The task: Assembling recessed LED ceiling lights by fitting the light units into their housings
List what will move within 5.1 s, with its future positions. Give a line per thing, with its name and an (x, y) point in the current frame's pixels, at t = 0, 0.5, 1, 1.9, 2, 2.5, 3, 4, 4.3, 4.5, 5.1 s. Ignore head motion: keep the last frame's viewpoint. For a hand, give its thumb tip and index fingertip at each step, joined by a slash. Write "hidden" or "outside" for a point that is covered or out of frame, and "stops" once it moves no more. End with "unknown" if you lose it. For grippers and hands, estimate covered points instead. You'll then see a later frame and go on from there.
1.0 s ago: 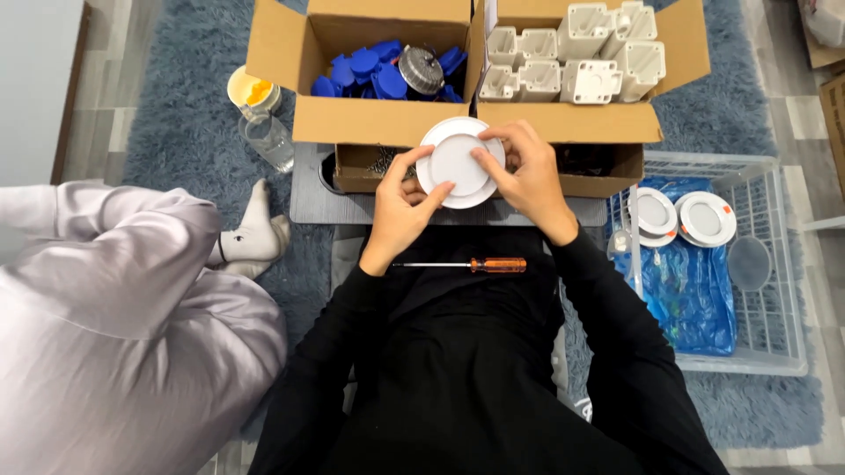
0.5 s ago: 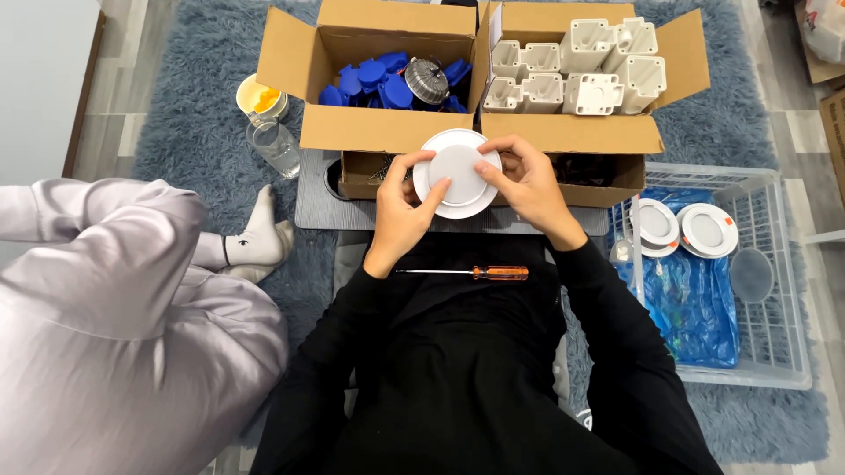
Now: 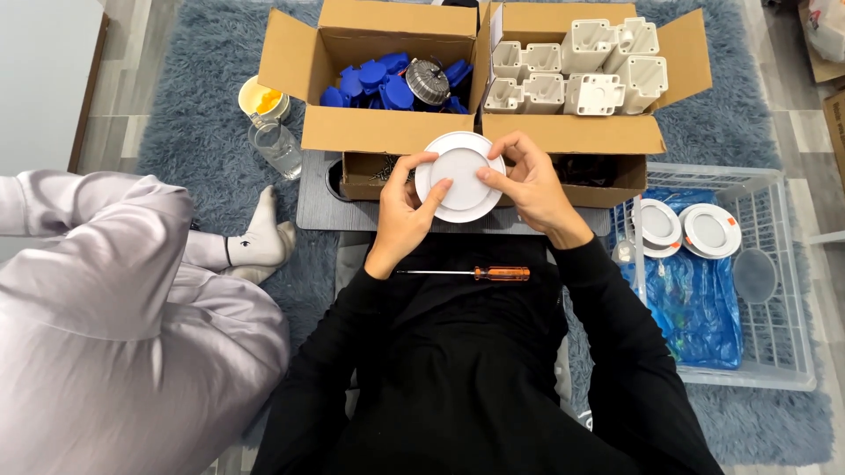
white round light housing with diffuser: (459, 175) (458, 173) (467, 155) stops
gray finned LED light unit with orange clips: (428, 80) (428, 80) (428, 80) (428, 80) (429, 83) (429, 74) (452, 92) (472, 135) (471, 136) (467, 139) (463, 146)
left hand: (445, 181)/(435, 157) (449, 179)/(436, 155) (479, 210)/(455, 124) (451, 110)/(441, 72) (438, 99)/(439, 61) (439, 105)/(439, 56) (474, 129)/(448, 66) (456, 136)/(460, 110) (458, 137)/(459, 113) (456, 143)/(457, 116) (452, 153)/(449, 130)
right hand: (478, 171)/(489, 155) (470, 179)/(486, 153) (479, 162)/(497, 133) (483, 170)/(494, 148) (481, 170)/(493, 148) (485, 170)/(496, 148) (514, 128)/(516, 104) (498, 137)/(497, 115) (490, 134)/(490, 117) (483, 138)/(484, 119) (480, 148)/(481, 130)

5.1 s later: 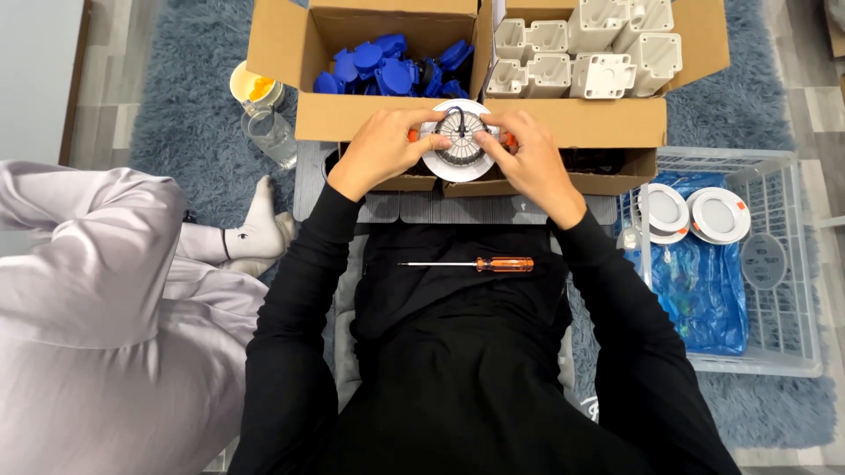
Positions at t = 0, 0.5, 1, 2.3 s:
white round light housing with diffuser: (459, 141) (460, 141) (464, 140) (478, 144)
left hand: (450, 141)/(447, 116) (451, 146)/(446, 117) (478, 171)/(489, 115) (494, 164)/(490, 111)
right hand: (479, 135)/(480, 116) (478, 138)/(481, 120) (478, 140)/(482, 127) (485, 167)/(512, 108)

